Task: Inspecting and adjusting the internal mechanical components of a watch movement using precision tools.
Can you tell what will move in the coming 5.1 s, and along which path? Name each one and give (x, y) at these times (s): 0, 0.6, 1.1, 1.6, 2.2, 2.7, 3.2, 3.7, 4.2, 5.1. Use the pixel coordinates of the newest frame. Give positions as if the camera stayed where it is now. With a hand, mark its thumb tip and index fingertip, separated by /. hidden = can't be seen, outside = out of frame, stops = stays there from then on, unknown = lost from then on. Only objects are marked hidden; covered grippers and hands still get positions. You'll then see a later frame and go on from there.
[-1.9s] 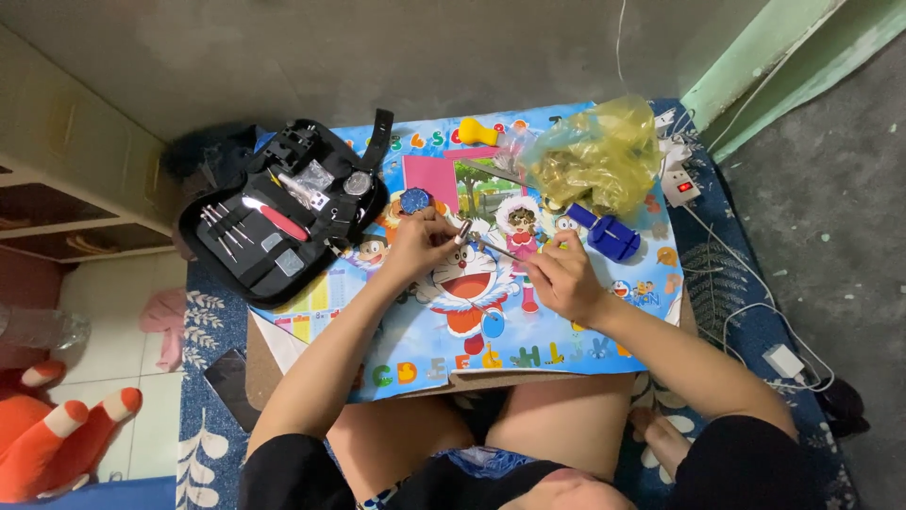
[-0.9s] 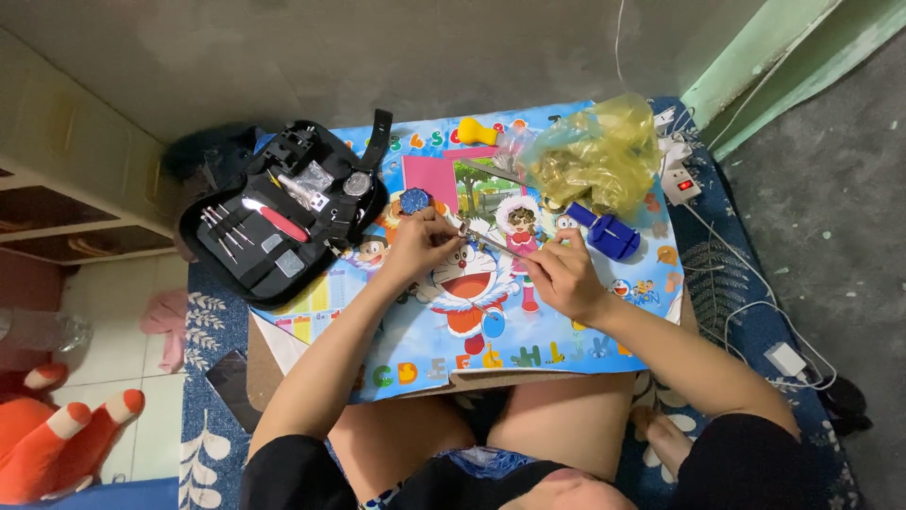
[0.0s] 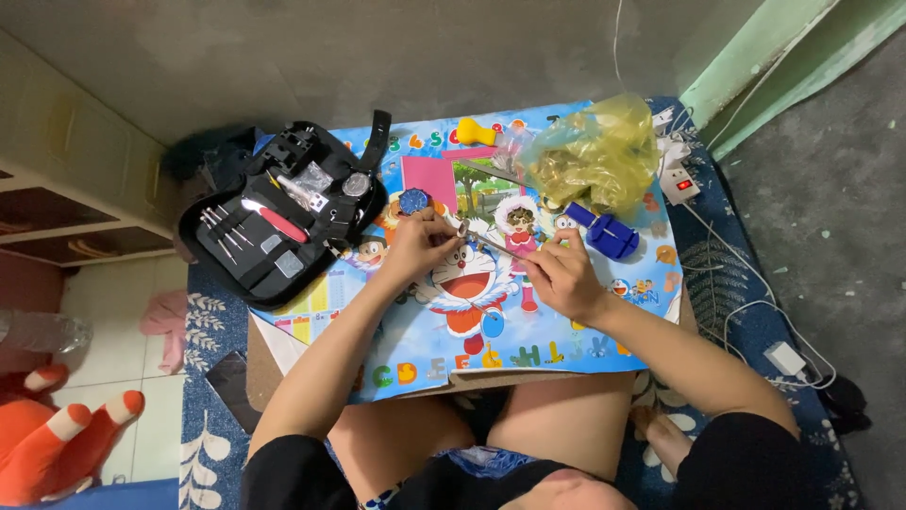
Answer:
thin metal spring bar tool: (507, 252) (507, 253) (507, 254) (510, 253) (547, 242) (529, 222) (532, 231) stops
small silver metal watch part: (463, 229) (462, 230) (463, 231) (464, 227) (470, 237) (464, 241) (465, 242) (463, 263) stops
left hand: (457, 244)/(458, 234) (457, 245)/(457, 234) (458, 245)/(456, 235) (458, 244)/(457, 233) (457, 244)/(459, 233) (460, 245)/(460, 238) (453, 242)/(453, 238) (467, 273)/(466, 269) (468, 278)/(468, 268) (472, 280)/(472, 264)
right hand: (520, 256)/(524, 262) (519, 257)/(523, 263) (519, 258)/(524, 264) (515, 257)/(522, 263) (530, 236)/(536, 242) (535, 227)/(544, 232) (514, 245)/(515, 238) (467, 281)/(459, 264) (472, 267)/(464, 262) (466, 272)/(460, 266)

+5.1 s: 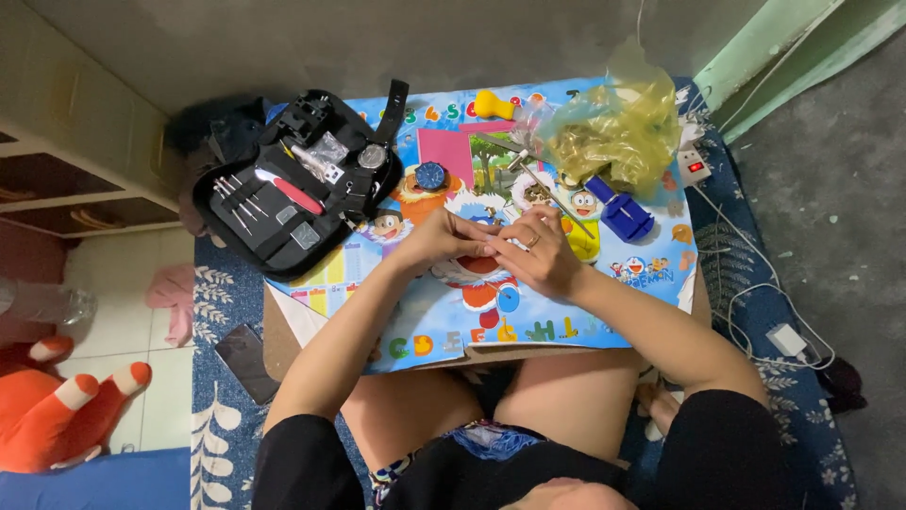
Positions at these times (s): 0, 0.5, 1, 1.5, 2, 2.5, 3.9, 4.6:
small silver metal watch part: (490, 237) (490, 238) (476, 211) (479, 218) (481, 213) (486, 212) (495, 221) (497, 221)
left hand: (493, 255)/(493, 238) (491, 250)/(492, 236) (470, 217)/(471, 213) (473, 220)/(475, 216) (471, 215)/(473, 211) (473, 218)/(475, 210) (488, 227)/(496, 220) (489, 228)/(495, 221)
right hand: (491, 246)/(486, 239) (493, 240)/(489, 236) (535, 198)/(538, 197) (519, 217)/(517, 215) (508, 212)/(515, 213) (504, 216)/(494, 213) (503, 221)/(495, 225) (505, 221)/(497, 225)

